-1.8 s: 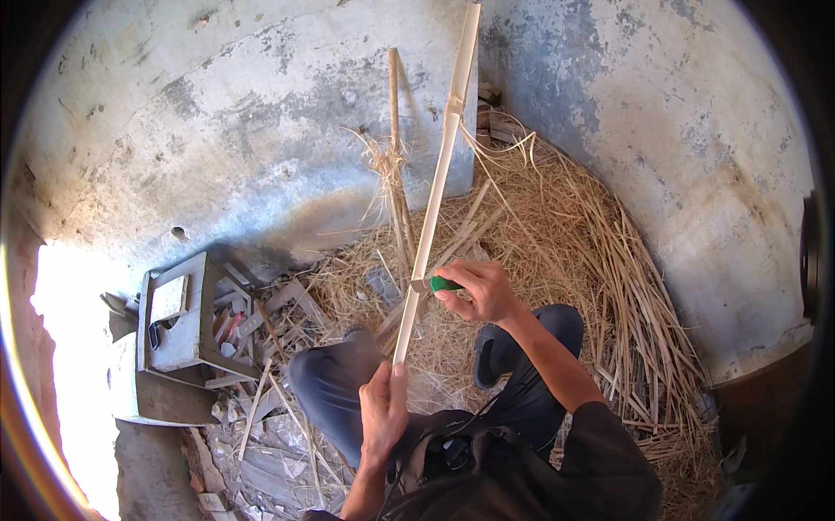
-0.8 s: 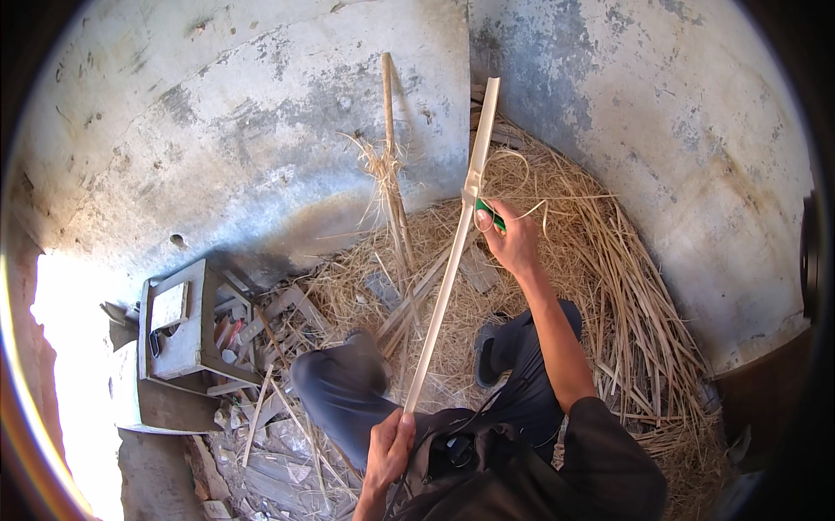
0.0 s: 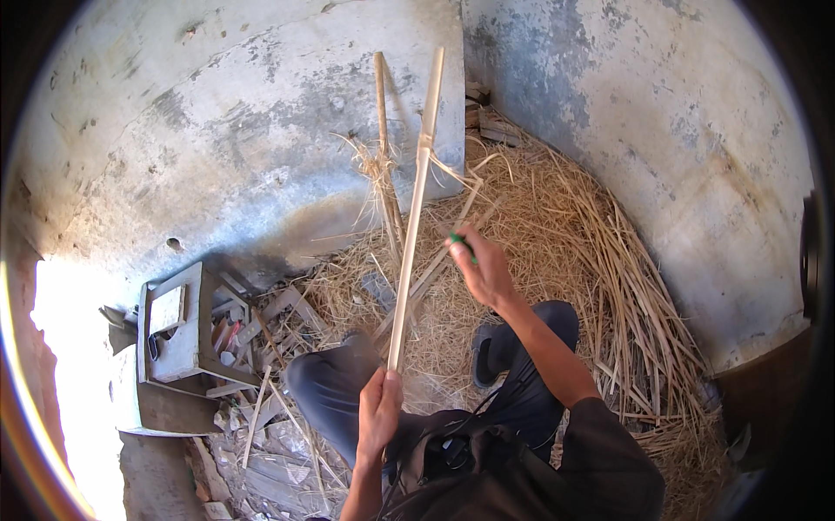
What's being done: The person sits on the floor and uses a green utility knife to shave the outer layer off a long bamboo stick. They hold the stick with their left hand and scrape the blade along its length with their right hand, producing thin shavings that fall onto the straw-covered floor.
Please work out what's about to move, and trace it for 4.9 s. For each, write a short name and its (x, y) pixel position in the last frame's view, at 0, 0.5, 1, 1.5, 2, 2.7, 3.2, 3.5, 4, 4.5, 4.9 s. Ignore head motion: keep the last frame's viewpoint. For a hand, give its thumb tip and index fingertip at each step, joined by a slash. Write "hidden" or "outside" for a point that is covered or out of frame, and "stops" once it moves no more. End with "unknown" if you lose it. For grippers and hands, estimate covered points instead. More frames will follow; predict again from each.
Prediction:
long split bamboo strip: (415, 215) (405, 177) (407, 174) (409, 178) (425, 177) (408, 178) (411, 189) (437, 211) (431, 221) (445, 246) (456, 239)
green utility knife: (458, 240) (420, 298) (416, 303) (424, 289) (450, 261) (417, 306) (423, 290) (452, 254) (451, 249) (478, 218) (489, 214)
left hand: (393, 371)/(398, 392) (394, 342)/(400, 364) (394, 336)/(399, 347) (394, 343)/(399, 361) (403, 358)/(407, 373) (396, 346)/(400, 366) (399, 355)/(404, 374) (409, 379)/(412, 397) (405, 389)/(406, 408) (408, 410)/(409, 429) (409, 408)/(413, 426)
right hand: (452, 246)/(451, 247) (418, 308)/(412, 288) (414, 314)/(409, 295) (422, 297)/(417, 279) (442, 269)/(438, 254) (416, 313)/(410, 296) (422, 295)/(418, 278) (445, 262)/(443, 244) (445, 255)/(443, 240) (473, 214)/(475, 205) (489, 203)/(470, 211)

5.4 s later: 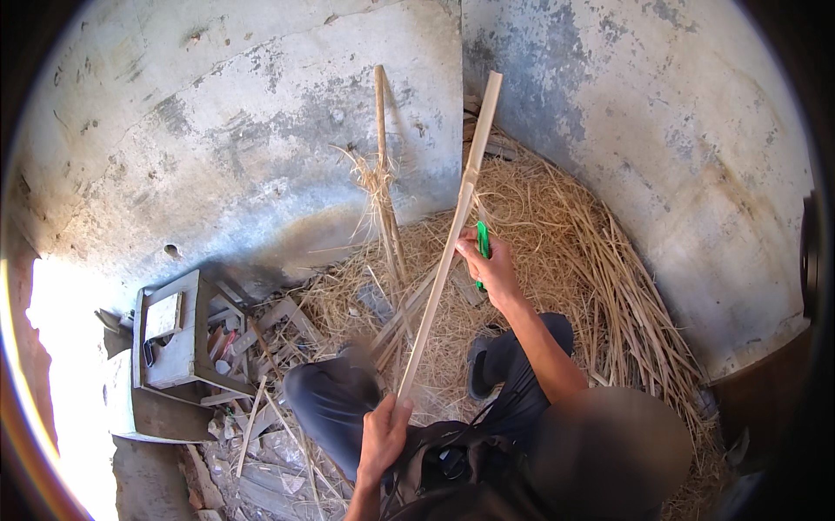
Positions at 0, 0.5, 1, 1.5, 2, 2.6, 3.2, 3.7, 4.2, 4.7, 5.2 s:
long split bamboo strip: (454, 237) (441, 234) (427, 215) (412, 205) (411, 222) (422, 243) (416, 191) (406, 183) (406, 189) (408, 199) (433, 229)
green utility knife: (483, 244) (462, 258) (425, 301) (419, 304) (427, 288) (455, 252) (432, 292) (414, 319) (412, 317) (418, 304) (462, 247)
left hand: (408, 402)/(399, 416) (412, 364)/(397, 349) (396, 337)/(405, 340) (391, 335)/(398, 338) (390, 346)/(400, 351) (395, 372)/(405, 377) (389, 355)/(402, 362) (388, 344)/(403, 351) (385, 346)/(399, 357) (387, 358)/(399, 367) (398, 392)/(405, 401)
right hand: (461, 242)/(455, 239) (432, 275)/(431, 267) (420, 306)/(424, 294) (413, 312)/(416, 293) (423, 294)/(425, 273) (448, 253)/(448, 243) (430, 296)/(430, 284) (411, 328)/(414, 310) (410, 326)/(414, 308) (414, 316)/(417, 300) (456, 250)/(456, 241)

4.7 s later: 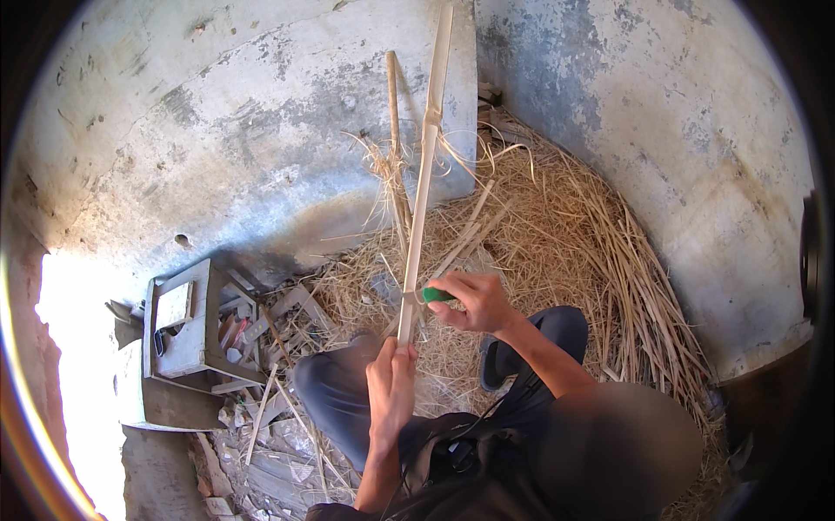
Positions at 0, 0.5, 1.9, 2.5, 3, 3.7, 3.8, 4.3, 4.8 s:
long split bamboo strip: (423, 186) (448, 217) (418, 174) (452, 192) (430, 169) (409, 160) (409, 163) (414, 173) (444, 197)
green utility knife: (432, 294) (478, 236) (423, 313) (464, 264) (439, 299) (421, 316) (420, 315) (422, 308) (465, 249)
left hand: (398, 349)/(411, 358) (409, 384)/(416, 394) (404, 343)/(401, 349) (420, 347)/(415, 344) (406, 347)/(416, 361) (394, 341)/(403, 358) (394, 343)/(401, 360) (392, 353)/(395, 369) (407, 382)/(406, 394)
right hand: (427, 307)/(431, 290) (472, 239)/(471, 230) (422, 323)/(424, 304) (434, 278)/(432, 274) (437, 304)/(434, 288) (417, 326)/(419, 307) (417, 326)/(420, 307) (417, 321)/(420, 303) (455, 256)/(456, 245)

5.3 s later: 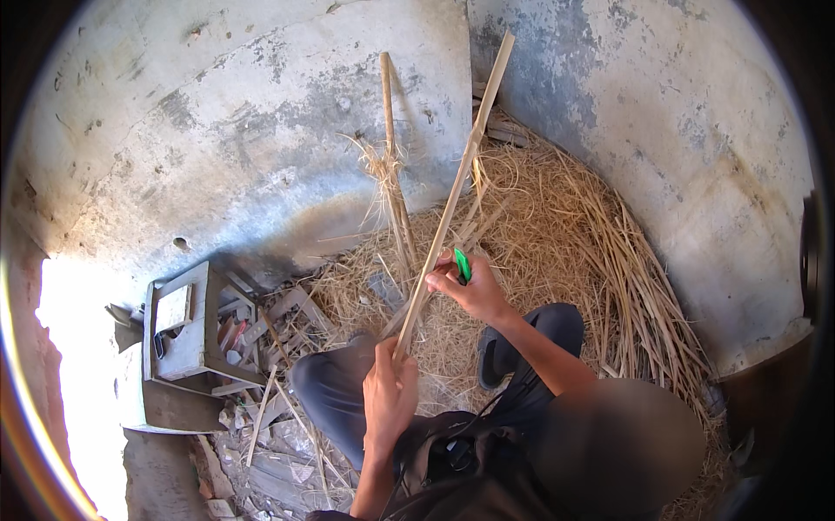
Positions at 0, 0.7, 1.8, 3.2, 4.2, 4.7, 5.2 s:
long split bamboo strip: (453, 202) (419, 167) (415, 201) (425, 208) (457, 210) (419, 165) (424, 170)
green utility knife: (462, 263) (427, 301) (433, 281) (460, 251) (489, 227) (422, 303) (424, 300)
left hand: (411, 356)/(406, 349) (402, 325)/(407, 328) (395, 353)/(405, 372) (386, 365)/(391, 358) (421, 367)/(404, 372) (398, 336)/(406, 348) (390, 336)/(403, 355)
right hand: (430, 277)/(429, 269) (422, 309)/(424, 291) (428, 290)/(428, 272) (449, 254)/(455, 247) (486, 230)/(470, 217) (421, 314)/(420, 293) (423, 310)/(420, 289)

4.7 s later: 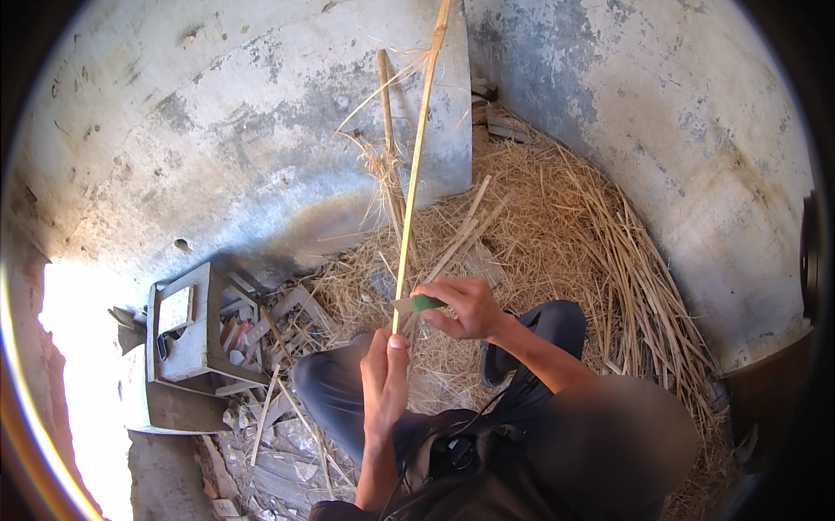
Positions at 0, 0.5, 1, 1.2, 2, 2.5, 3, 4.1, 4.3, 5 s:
long split bamboo strip: (416, 163) (422, 168) (417, 171) (416, 173) (427, 214) (441, 206) (460, 209) (429, 183) (427, 184) (425, 200)
green utility knife: (421, 302) (423, 299) (420, 297) (420, 297) (445, 252) (501, 225) (482, 243) (433, 290) (431, 289) (437, 275)
left hand: (398, 335)/(406, 347) (389, 336)/(404, 354) (387, 340)/(401, 362) (389, 344)/(401, 364) (392, 389)/(397, 401) (392, 406)/(391, 415) (401, 380)/(393, 375) (406, 327)/(413, 319) (404, 327)/(410, 324) (402, 340)/(410, 341)
right hand: (420, 313)/(420, 292) (422, 309)/(419, 288) (419, 307)/(417, 287) (422, 300)/(421, 280) (444, 255)/(444, 239) (490, 214)/(474, 215) (449, 257)/(442, 247) (432, 298)/(429, 278) (429, 298)/(425, 278) (435, 283)/(430, 264)

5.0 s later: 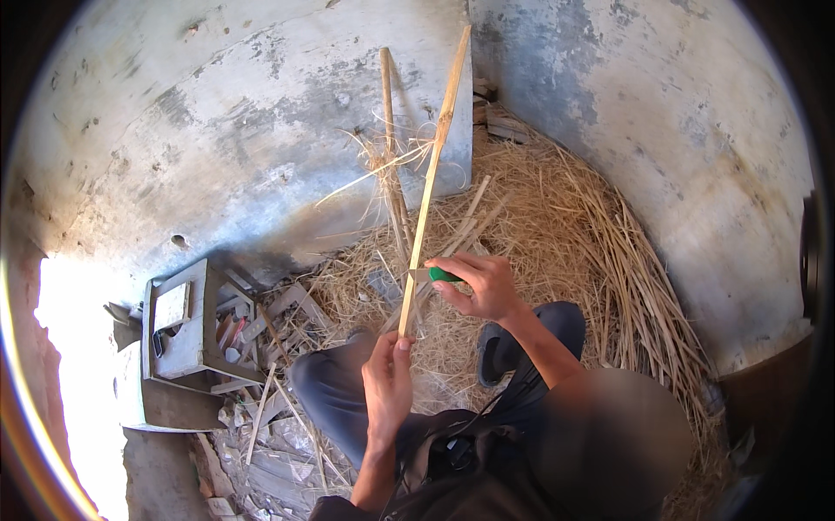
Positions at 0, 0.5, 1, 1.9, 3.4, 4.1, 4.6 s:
long split bamboo strip: (427, 199) (447, 233) (440, 242) (448, 231) (410, 200) (420, 218) (419, 205)
green utility knife: (438, 275) (472, 232) (467, 232) (483, 248) (412, 302) (459, 247) (420, 300)
left hand: (402, 340)/(410, 341) (410, 382)/(412, 379) (403, 394)/(407, 393) (399, 386)/(400, 386) (387, 346)/(400, 356) (390, 373)/(404, 382) (396, 355)/(402, 362)
right hand: (436, 283)/(431, 264) (466, 235)/(465, 219) (459, 237)/(459, 221) (474, 230)/(452, 243) (416, 311)/(419, 296) (452, 250)/(453, 249) (419, 308)/(422, 292)

